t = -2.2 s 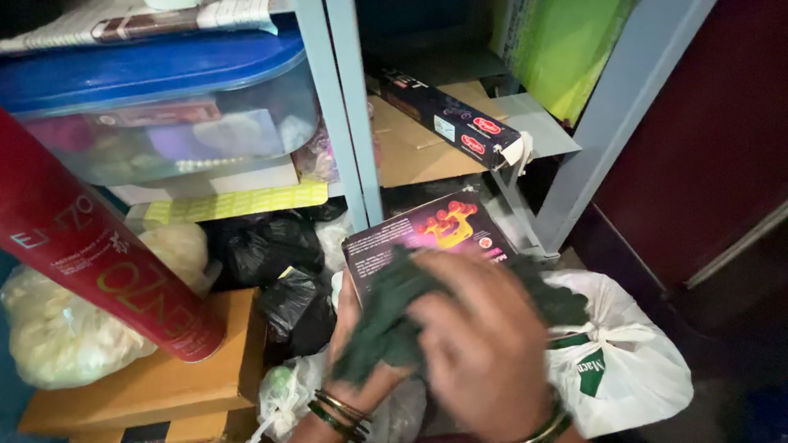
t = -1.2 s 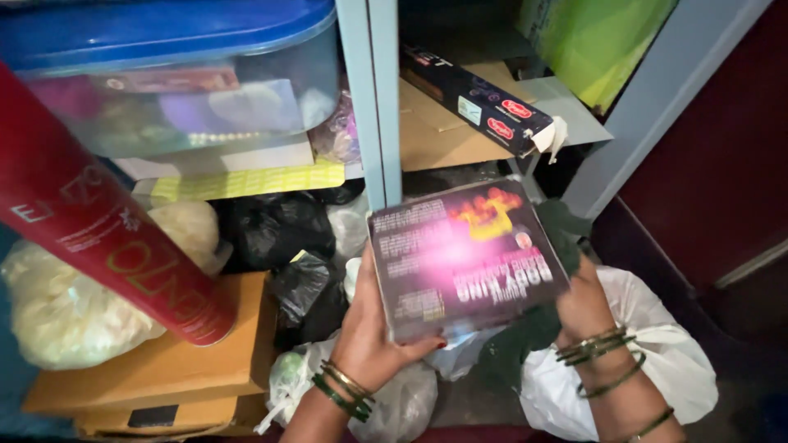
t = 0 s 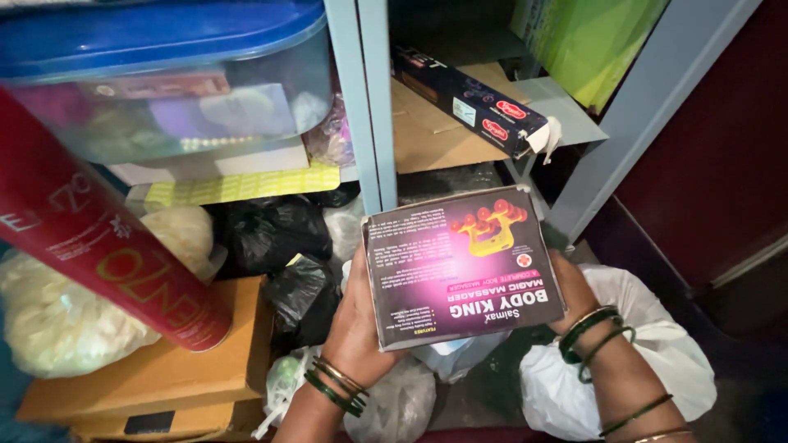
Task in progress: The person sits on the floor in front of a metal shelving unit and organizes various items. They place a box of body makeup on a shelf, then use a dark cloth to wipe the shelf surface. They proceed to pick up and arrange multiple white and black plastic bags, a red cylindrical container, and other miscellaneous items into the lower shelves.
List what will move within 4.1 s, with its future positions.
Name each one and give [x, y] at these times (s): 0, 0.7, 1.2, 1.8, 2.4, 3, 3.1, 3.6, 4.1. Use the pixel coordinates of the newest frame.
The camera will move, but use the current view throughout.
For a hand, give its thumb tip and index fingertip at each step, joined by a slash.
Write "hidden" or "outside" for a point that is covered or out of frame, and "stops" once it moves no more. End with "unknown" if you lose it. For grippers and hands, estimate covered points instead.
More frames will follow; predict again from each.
purple Body King massager box: [463, 268] [463, 258] [471, 271] [471, 289] [516, 247] [497, 221] [498, 219] [498, 202] [499, 182]
dark green cloth: [517, 351] [520, 348] [528, 352] hidden hidden [526, 272] stops
left hand: [430, 317]/[391, 235] [435, 327]/[370, 224] [430, 318]/[370, 226] [433, 317]/[400, 243] [435, 245]/[423, 212] [446, 243]/[412, 220] [450, 249]/[410, 216] [469, 259]/[459, 211] [483, 245]/[466, 196]
right hand: [524, 267]/[517, 253] [523, 284]/[524, 271] [529, 295]/[515, 273] [573, 255]/[520, 217] [607, 247]/[587, 191] [552, 213]/[566, 197] [555, 201]/[558, 196] [541, 182]/[538, 204] [543, 130]/[517, 156]

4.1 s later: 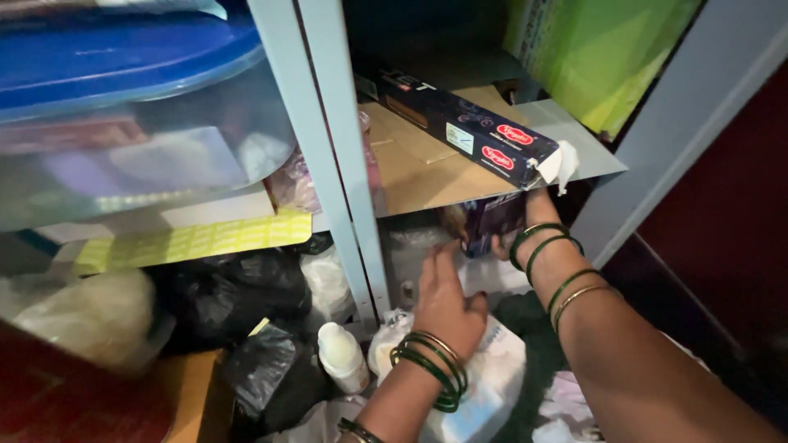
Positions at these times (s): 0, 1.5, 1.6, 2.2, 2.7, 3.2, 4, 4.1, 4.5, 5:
purple Body King massager box: [489, 221] hidden hidden hidden hidden [482, 196] stops
left hand: [476, 299]/[453, 241] [487, 302]/[465, 241] [489, 303]/[466, 243] [489, 305]/[468, 245] [491, 306]/[475, 260] [442, 283]/[439, 263] [470, 299]/[468, 273] [473, 304]/[475, 272] [414, 342]/[405, 278] [416, 349]/[403, 285]
right hand: [534, 161]/[507, 189] [475, 112]/[467, 115] [470, 113]/[463, 116] [457, 143]/[462, 143] [493, 222]/[494, 214] [463, 329]/[448, 296] [568, 242]/[561, 212] [562, 241]/[554, 208] [544, 260]/[535, 225] [518, 286]/[486, 245]

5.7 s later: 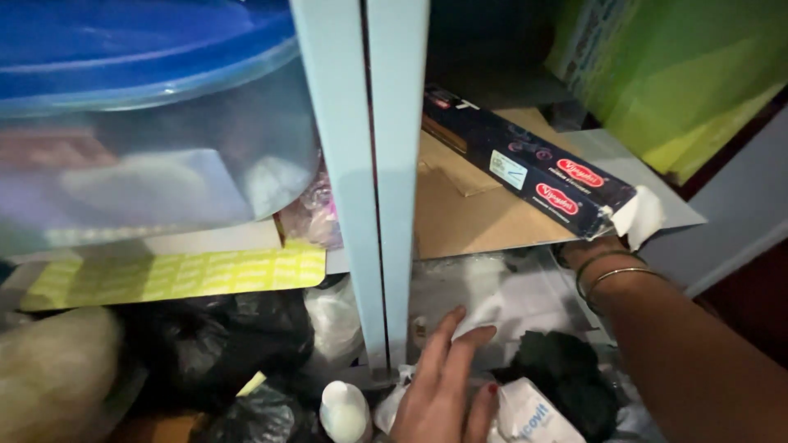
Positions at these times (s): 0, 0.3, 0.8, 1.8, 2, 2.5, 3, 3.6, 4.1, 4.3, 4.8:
dark green cloth: [564, 375] [564, 375] [564, 375] [564, 375] [564, 375] [564, 375] [564, 375] [568, 359] outside [496, 440] [632, 437]
left hand: [486, 394]/[487, 334] [489, 385]/[488, 333] [494, 390]/[494, 338] outside/[486, 418] outside/[475, 423] outside/[448, 403] outside/[454, 406] outside/[480, 413] outside/[472, 404] outside/[473, 409] outside/[473, 403]
right hand: [560, 227]/[560, 218] [557, 217]/[558, 210] [520, 236]/[516, 229] [496, 394]/[464, 372] [505, 406]/[488, 386] [488, 432]/[460, 375] [635, 409]/[620, 371] [590, 395]/[590, 362] outside/[546, 418] outside/[486, 396] [664, 408]/[655, 368]

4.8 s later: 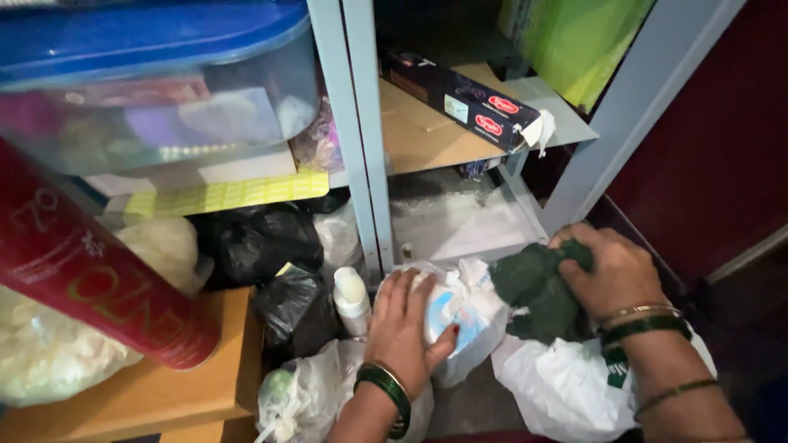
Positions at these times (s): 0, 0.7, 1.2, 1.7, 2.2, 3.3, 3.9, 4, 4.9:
dark green cloth: [542, 289] [554, 294] [513, 310] [501, 308] [485, 315] [522, 295] [487, 269] [484, 256] [458, 189]
small white plastic bag of blue and white boxes: [456, 317] [456, 317] [459, 321] [456, 327] [444, 328] [448, 305] [468, 206] [463, 194] [422, 199]
left hand: [451, 331]/[429, 275] [442, 325]/[434, 280] [482, 331]/[452, 274] [448, 303]/[441, 292] [444, 295]/[439, 291] [405, 277]/[407, 269] [466, 174]/[465, 168] [467, 182]/[468, 170] [443, 178]/[438, 180]
right hand: [564, 268]/[558, 241] [550, 280]/[536, 241] [501, 306]/[473, 258] [491, 307]/[465, 259] [468, 319]/[446, 261] [506, 278]/[494, 236] [490, 240]/[478, 231] [483, 220]/[471, 221] [457, 149]/[446, 150]

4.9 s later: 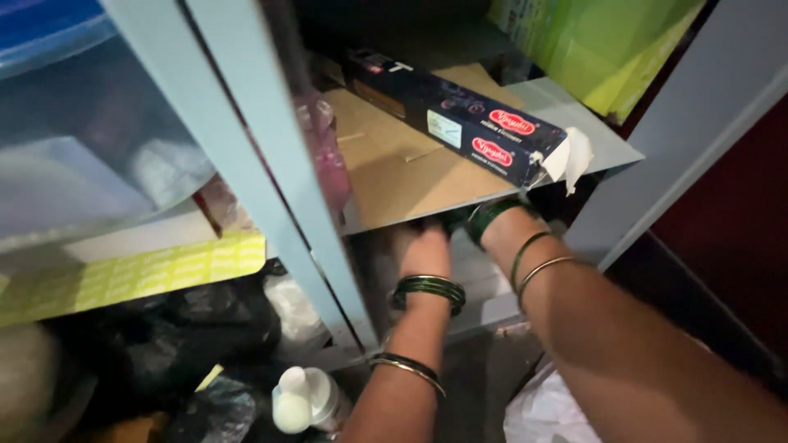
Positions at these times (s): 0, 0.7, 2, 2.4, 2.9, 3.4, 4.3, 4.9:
dark green cloth: [449, 221] [443, 235] outside [542, 436] outside outside [639, 402] [626, 380]
knotted white plastic bag with green logo: [554, 412] [554, 412] outside [453, 412] [459, 435] [466, 414] [496, 413] [488, 422]
left hand: [431, 214]/[425, 215] [412, 193]/[410, 189] [571, 425]/[553, 410] [479, 345]/[461, 344] [486, 380]/[471, 366] outside/[452, 427] outside/[484, 422] [485, 429]/[472, 401]
right hand: [445, 173]/[432, 174] [449, 170]/[439, 169] outside/[625, 381] [542, 420]/[530, 362] [534, 433]/[514, 378] [543, 435]/[548, 354] [631, 395]/[672, 329] [631, 398]/[645, 336]

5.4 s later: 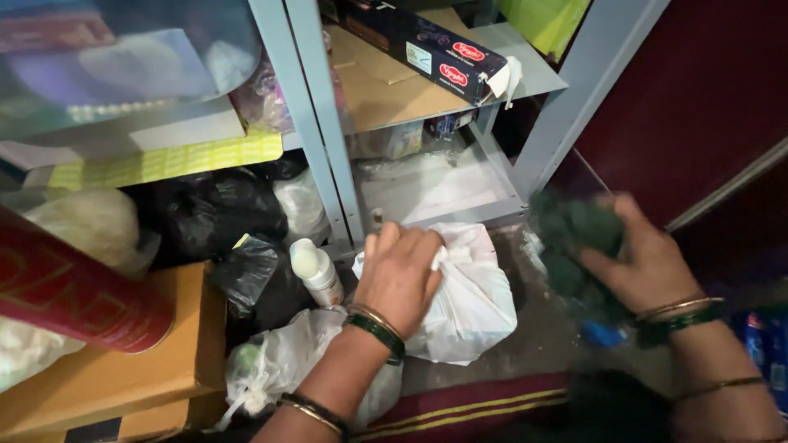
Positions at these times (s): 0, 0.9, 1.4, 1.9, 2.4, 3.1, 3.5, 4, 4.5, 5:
dark green cloth: [576, 252] [471, 243] [447, 264] [485, 233] [511, 214] [455, 363] [507, 253] [507, 246] [508, 238] [510, 232]
knotted white plastic bag with green logo: [449, 293] [488, 329] [501, 348] [437, 284] [429, 272] [421, 276] [443, 278] [438, 276] [449, 285] [448, 279]
left hand: [437, 272]/[437, 250] [489, 344]/[487, 343] [498, 360]/[502, 353] [408, 250]/[411, 234] [382, 225]/[383, 216] [369, 232]/[371, 222] [415, 237]/[416, 223] [411, 245]/[411, 234] [425, 255]/[416, 234] [418, 255]/[408, 244]
right hand: [566, 259]/[573, 221] [496, 258]/[479, 240] [474, 263]/[453, 239] [501, 250]/[508, 207] [517, 252]/[520, 201] [480, 357]/[466, 349] [520, 252]/[526, 230] [492, 264]/[499, 246] [485, 245]/[482, 223] [491, 240]/[518, 203]

